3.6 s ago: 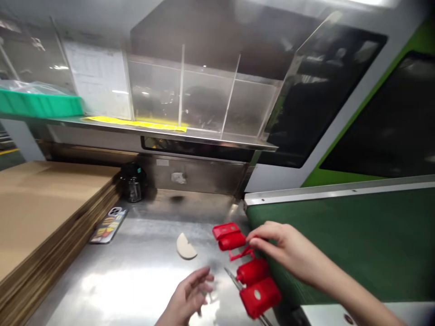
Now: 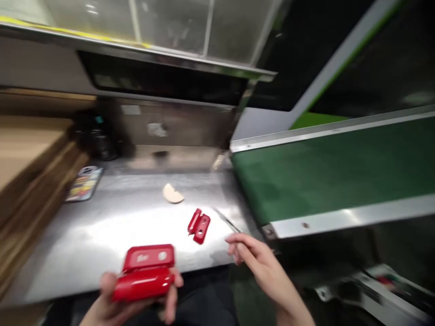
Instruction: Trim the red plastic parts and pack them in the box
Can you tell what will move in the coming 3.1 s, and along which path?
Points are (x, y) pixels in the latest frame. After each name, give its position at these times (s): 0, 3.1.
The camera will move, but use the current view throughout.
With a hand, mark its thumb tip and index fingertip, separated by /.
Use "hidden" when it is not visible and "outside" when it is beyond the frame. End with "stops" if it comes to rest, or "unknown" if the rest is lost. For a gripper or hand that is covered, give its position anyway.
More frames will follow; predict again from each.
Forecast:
red plastic part: (146, 272) outside
metal trimming knife: (228, 222) (159, 302)
left hand: (98, 282)/(169, 280) outside/(121, 291)
right hand: (239, 245)/(228, 246) (143, 304)/(148, 325)

